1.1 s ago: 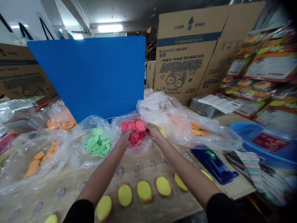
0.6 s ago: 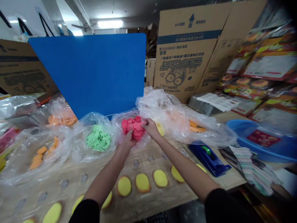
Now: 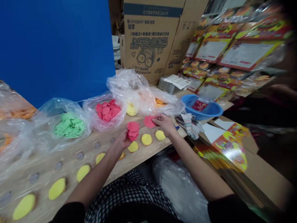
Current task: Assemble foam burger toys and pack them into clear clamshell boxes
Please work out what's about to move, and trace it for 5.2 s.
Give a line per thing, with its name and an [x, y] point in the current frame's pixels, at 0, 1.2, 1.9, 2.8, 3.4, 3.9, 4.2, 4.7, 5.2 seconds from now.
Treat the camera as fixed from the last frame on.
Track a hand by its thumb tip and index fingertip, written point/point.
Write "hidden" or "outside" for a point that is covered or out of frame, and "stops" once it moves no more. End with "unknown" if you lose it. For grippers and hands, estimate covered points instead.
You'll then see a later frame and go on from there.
stack of red foam slices: [133, 131] [137, 138] [129, 138] [123, 142] [119, 141] [113, 145] [110, 153] [97, 153] [94, 157]
red foam slice: [149, 121] [162, 136] stops
red foam slice: hidden hidden hidden hidden [133, 134] [133, 146] [133, 147] [133, 148] [133, 150]
red foam slice: hidden hidden hidden hidden hidden hidden hidden [120, 145] [117, 154]
left hand: [130, 127]/[132, 128] [135, 134]/[138, 133] [126, 133]/[129, 132] [119, 137]/[124, 136] [114, 136]/[117, 134] [107, 140]/[112, 139] [105, 146]/[109, 145] [91, 149]/[97, 148] [88, 153]/[94, 151]
right hand: [152, 119]/[154, 118] [146, 132]/[145, 131] [149, 136]/[150, 136] [126, 141]/[127, 134] [133, 138]/[132, 136] [131, 152]/[128, 149] [114, 147]/[112, 141] [120, 149]/[118, 148] [116, 165]/[115, 163]

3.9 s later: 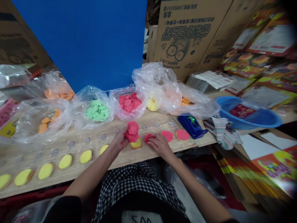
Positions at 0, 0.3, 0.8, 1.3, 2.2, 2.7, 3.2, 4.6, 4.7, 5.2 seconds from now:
stack of red foam slices: [132, 131] [129, 137] [117, 136] [114, 138] [111, 139] [99, 137] [99, 141] [75, 153] [75, 155] [55, 166]
red foam slice: hidden hidden [137, 134] [133, 141] [136, 142] stops
left hand: [127, 126]/[131, 126] [126, 130]/[129, 130] [113, 130]/[117, 131] [110, 133]/[115, 133] [107, 134]/[112, 134] [95, 135]/[97, 135] [93, 138]/[99, 136] [69, 152]/[75, 149] [69, 153]/[75, 150] [56, 164]/[58, 159]
right hand: [148, 141]/[145, 138] [133, 133]/[132, 127] [138, 136]/[136, 135] [132, 149]/[131, 148] [113, 141]/[115, 138] [120, 143]/[119, 141] [104, 136]/[104, 131] [92, 144]/[93, 143] [83, 144]/[84, 142] [74, 149]/[78, 148]

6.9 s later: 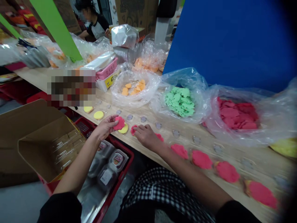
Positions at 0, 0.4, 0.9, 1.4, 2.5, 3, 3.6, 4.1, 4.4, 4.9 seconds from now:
red foam slice: hidden hidden hidden hidden hidden hidden hidden [189, 105] [125, 110] [107, 122]
small stack of red foam slices: hidden hidden hidden hidden hidden hidden hidden [162, 115] [111, 134] [91, 137]
left hand: [120, 123]/[119, 117] [122, 126]/[122, 119] [124, 127]/[126, 122] [135, 133]/[135, 132] [232, 112]/[243, 114] [235, 121]/[232, 114] unknown
right hand: [136, 134]/[135, 134] [138, 137]/[138, 136] [139, 136]/[137, 135] [142, 131]/[144, 130] [239, 112]/[233, 110] [265, 118]/[266, 114] unknown

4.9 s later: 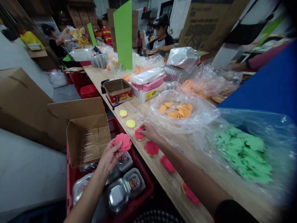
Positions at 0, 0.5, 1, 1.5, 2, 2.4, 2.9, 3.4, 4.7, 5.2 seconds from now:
small stack of red foam slices: [122, 142] [128, 135] [125, 130] [124, 129] [124, 113] [123, 113] [124, 111] [127, 108] stops
red foam slice: hidden hidden hidden hidden [140, 115] [151, 118] [201, 123] hidden hidden hidden
left hand: [123, 143]/[121, 138] [126, 133]/[126, 130] [121, 126]/[123, 125] [120, 124]/[122, 123] [126, 108]/[125, 108] [124, 109]/[124, 108] unknown
right hand: [140, 131]/[141, 129] [136, 126]/[136, 125] [132, 119]/[133, 117] [132, 118]/[133, 119] [142, 114]/[144, 113] [153, 116]/[155, 116] [208, 124]/[209, 122] outside [274, 173]/[273, 167] outside

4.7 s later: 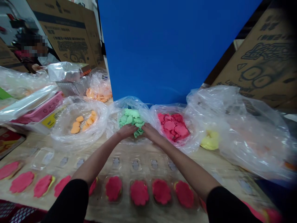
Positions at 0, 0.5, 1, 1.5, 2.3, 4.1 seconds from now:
bunch of green foam lettuce: hidden [115, 115] [96, 141] [22, 210] outside outside
green foam lettuce leaf: hidden hidden hidden [47, 167] outside outside
left hand: [136, 132]/[139, 129] [118, 113]/[119, 114] [102, 139]/[102, 134] [28, 204]/[34, 193] outside outside
right hand: [143, 134]/[141, 131] [140, 118]/[141, 121] [104, 134]/[105, 135] [51, 160]/[54, 163] [1, 187]/outside outside

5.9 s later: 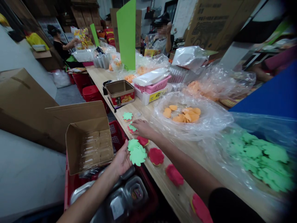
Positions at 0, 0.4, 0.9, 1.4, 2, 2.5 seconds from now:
bunch of green foam lettuce: [137, 152] [136, 153] [136, 150] [136, 143] [136, 145] [134, 150]
left hand: [129, 141]/[139, 145] [128, 140]/[138, 145] [127, 138]/[138, 141] [129, 138]/[135, 136] [131, 140]/[136, 138] [129, 145]/[133, 143]
right hand: [133, 135]/[131, 125] [133, 134]/[129, 127] [133, 132]/[131, 127] [140, 150]/[142, 142] [142, 147]/[145, 145] [143, 143]/[142, 144]

